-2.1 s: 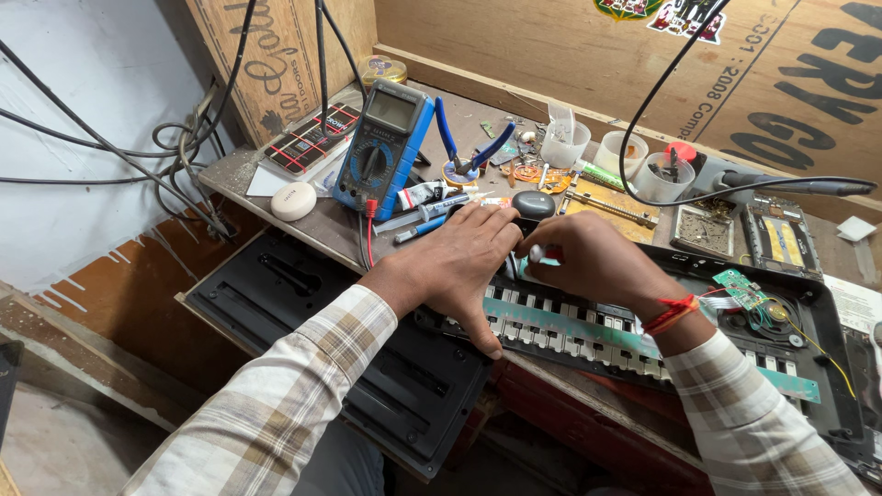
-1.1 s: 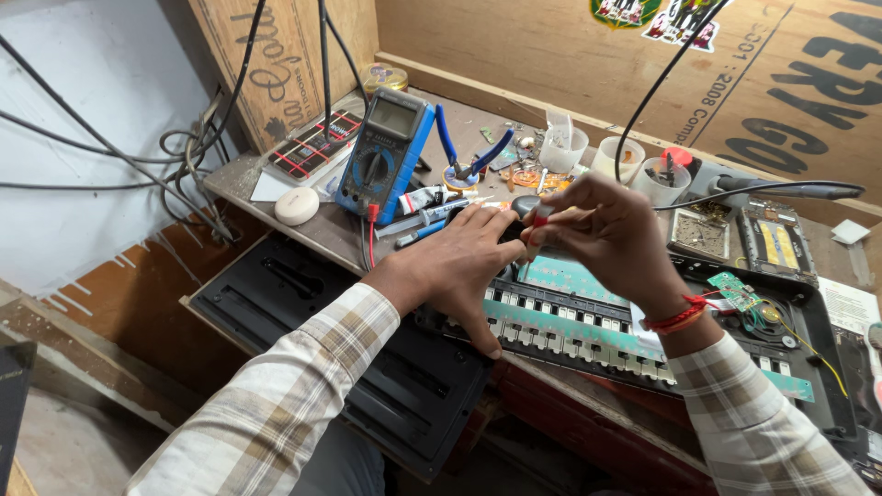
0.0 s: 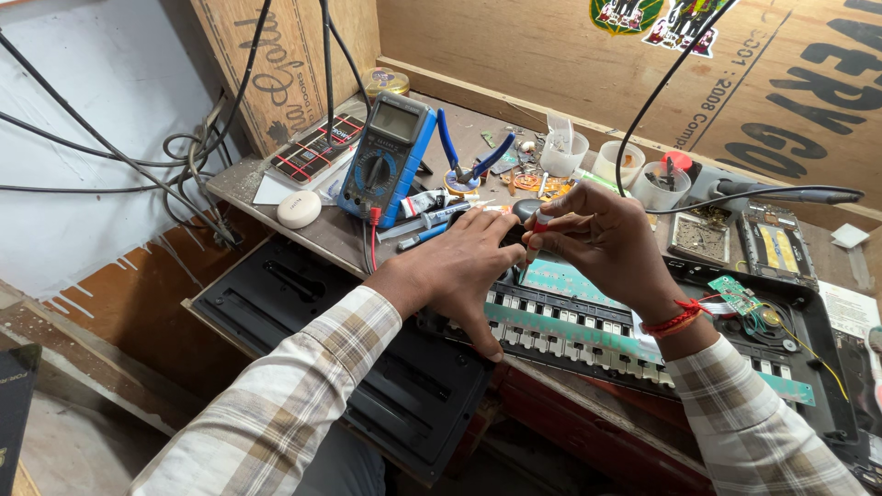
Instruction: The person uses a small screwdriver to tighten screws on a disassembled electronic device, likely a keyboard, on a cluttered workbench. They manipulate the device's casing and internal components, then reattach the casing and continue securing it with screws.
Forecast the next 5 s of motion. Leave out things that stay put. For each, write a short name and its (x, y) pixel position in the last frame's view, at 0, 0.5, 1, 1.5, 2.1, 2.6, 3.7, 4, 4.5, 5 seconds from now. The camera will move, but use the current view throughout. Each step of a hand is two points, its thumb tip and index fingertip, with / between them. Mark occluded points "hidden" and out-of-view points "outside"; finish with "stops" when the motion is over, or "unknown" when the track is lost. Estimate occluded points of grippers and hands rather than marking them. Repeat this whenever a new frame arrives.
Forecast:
left hand: (490, 361)/(519, 253) (487, 357)/(517, 254) (489, 361)/(526, 252) (490, 358)/(521, 253) (489, 359)/(534, 248) (489, 358)/(523, 251) (489, 356)/(515, 257) (488, 359)/(496, 255) (493, 358)/(516, 251) (494, 358)/(527, 254)
right hand: (539, 237)/(550, 221) (534, 247)/(551, 227) (532, 241)/(557, 222) (535, 246)/(556, 225) (527, 252)/(551, 228) (530, 247)/(553, 225) (526, 248)/(555, 231) (527, 253)/(541, 238) (527, 245)/(552, 231) (529, 238)/(560, 230)

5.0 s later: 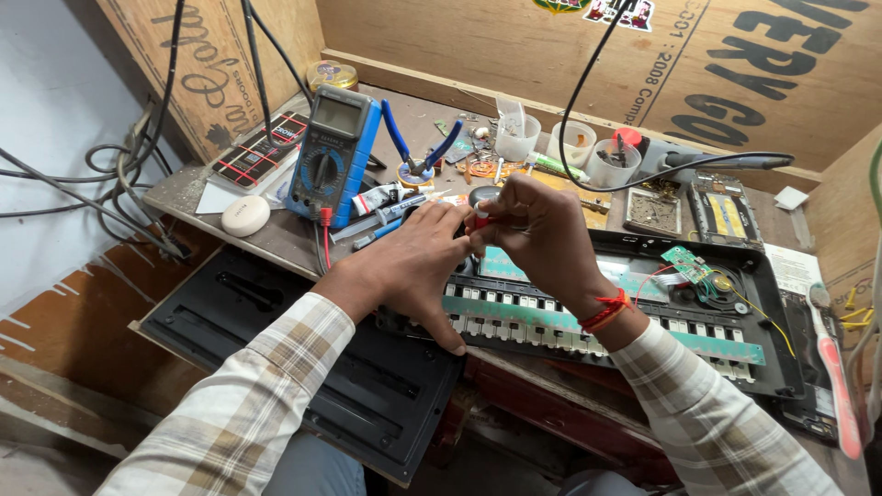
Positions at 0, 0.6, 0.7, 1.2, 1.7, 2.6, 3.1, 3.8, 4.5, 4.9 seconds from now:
small red screwdriver with white cap: (475, 225) (543, 169) (585, 176) (747, 205) (722, 244) (722, 247) (716, 247) (708, 250) stops
small green circuit board: (686, 265) (686, 265) (686, 265) (686, 265) (683, 263) (674, 255) (663, 259) stops
left hand: (452, 353)/(479, 243) (457, 355)/(482, 250) (458, 356)/(486, 249) (585, 288)/(578, 260) (642, 280)/(628, 253) (586, 379)/(624, 248) (583, 380)/(621, 244) (583, 382)/(617, 247) stops
right hand: (477, 228)/(507, 217) (556, 184)/(570, 161) (640, 153)/(657, 137) (716, 202)/(717, 194) (680, 282)/(708, 263) (686, 282)/(693, 241) (680, 286)/(677, 246) (678, 282)/(678, 247) (674, 280)/(676, 230) (674, 282)/(668, 237)

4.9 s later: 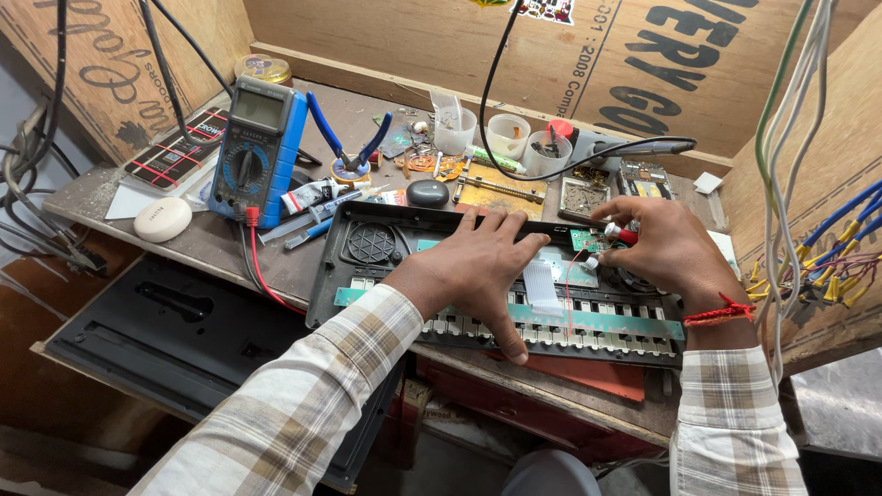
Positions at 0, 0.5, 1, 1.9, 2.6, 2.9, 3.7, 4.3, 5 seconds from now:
small red screwdriver with white cap: (623, 234) (610, 228) (611, 228) (627, 226) (631, 229) (633, 232) (633, 231) (636, 230) (667, 207)
left hand: (512, 370)/(538, 236) (514, 370)/(539, 237) (512, 368)/(538, 236) (513, 367)/(541, 238) (514, 366)/(546, 241) (563, 303)/(557, 222) (579, 253)/(579, 224) (582, 252)/(579, 224) (565, 309)/(558, 306)
right hand: (599, 265)/(592, 222) (580, 257)/(584, 225) (582, 252)/(588, 227) (600, 262)/(604, 225) (601, 260)/(602, 224) (606, 262)/(604, 223) (606, 262)/(609, 228) (602, 256)/(606, 221) (620, 199)/(635, 198)

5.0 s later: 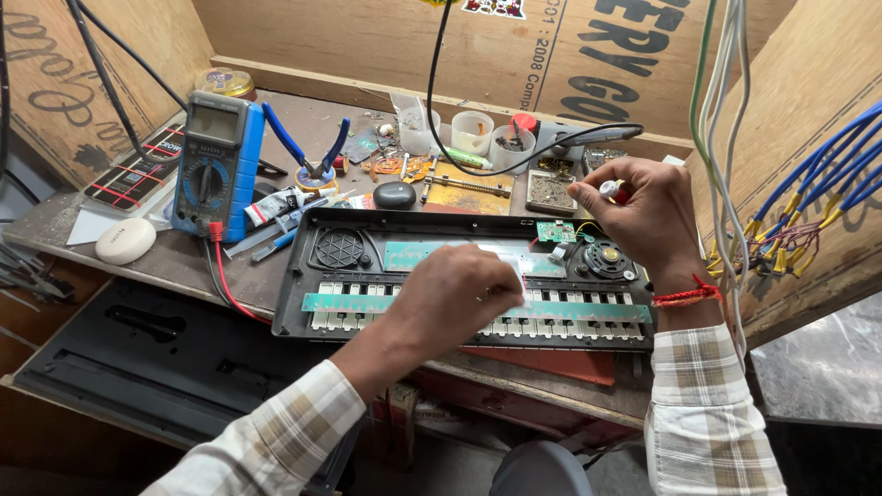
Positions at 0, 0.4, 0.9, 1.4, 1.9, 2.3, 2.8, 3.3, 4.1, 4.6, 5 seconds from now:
small red screwdriver with white cap: (617, 193) (617, 188) (600, 201) (505, 273) (271, 475) (257, 462) (259, 489) outside outside (587, 340) (652, 287)
black plastic keyboard back cover: (186, 382) (186, 382) (186, 382) (186, 382) (191, 395) (184, 401) (185, 406) (145, 414) (186, 384) (398, 283) (498, 266)
left hand: (522, 300)/(516, 298) (459, 243)/(455, 245) (421, 351)/(407, 357) (263, 401)/(240, 367) (82, 352)/(47, 335) outside (74, 476)/(69, 470) (63, 483)/(72, 451) (180, 468)/(173, 444) (341, 369)/(346, 381) (173, 258)/(189, 254)
right hand: (572, 188)/(587, 185) (571, 181)/(589, 179) (561, 187)/(569, 185) (461, 260)/(458, 246) outside/(268, 445) outside/(265, 436) outside/(253, 441) outside/(239, 463) outside/(335, 431) (542, 428)/(540, 306) (602, 359)/(599, 261)

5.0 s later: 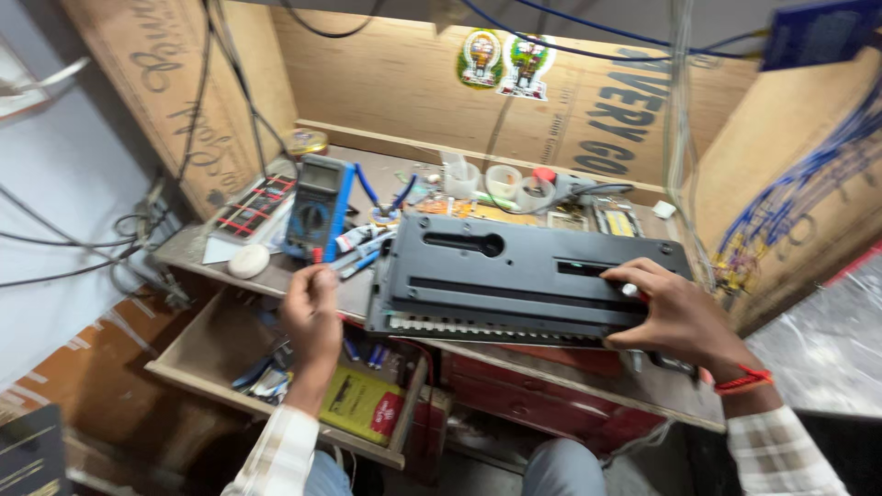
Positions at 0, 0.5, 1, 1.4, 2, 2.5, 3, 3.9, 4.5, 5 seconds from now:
small red screwdriver with white cap: (638, 293) (616, 292) (601, 289) (592, 296) (594, 297) (665, 302) (700, 347) (758, 320) (726, 298) (714, 299)
black plastic keyboard back cover: (535, 280) (511, 285) (495, 287) (490, 289) (490, 290) (496, 283) (502, 288) stops
left hand: (326, 269)/(331, 268) (361, 255)/(367, 247) (359, 264)/(364, 252) (360, 267)/(362, 253) (363, 270)/(365, 255) (372, 272)/(368, 245) (375, 271)/(380, 252) (391, 247)/(386, 229) (626, 345)/(627, 265) (632, 340)/(630, 266)
right hand: (606, 341)/(603, 276) (587, 340)/(582, 278) (573, 342)/(571, 282) (564, 344)/(564, 285) (571, 345)/(559, 284) (624, 312)/(658, 276) (661, 347)/(668, 319) (724, 309)/(717, 298) (730, 286)/(742, 283) (715, 291)/(724, 286)

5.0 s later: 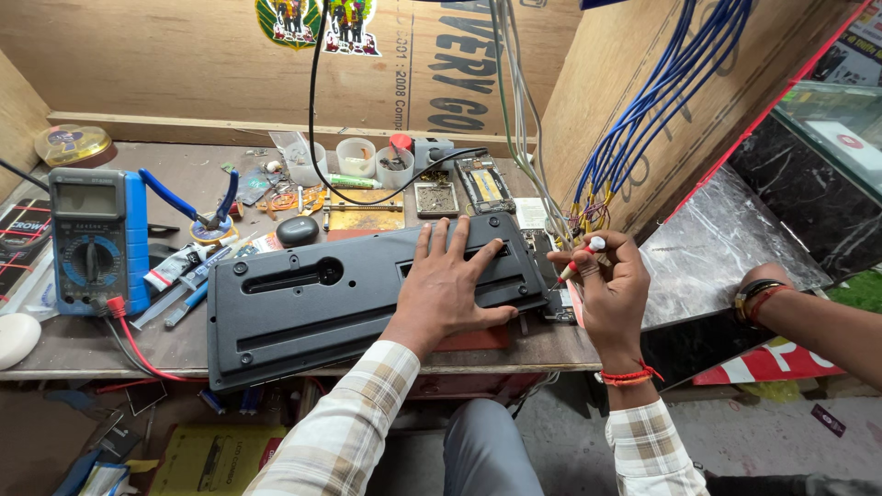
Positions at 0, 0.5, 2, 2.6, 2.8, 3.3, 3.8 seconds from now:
right hand: (578, 252)/(585, 244) (563, 258)/(569, 228) (560, 261)/(571, 244) (558, 260)/(574, 247) (560, 264)/(574, 246) (561, 261)/(589, 249) (558, 258)/(580, 252)

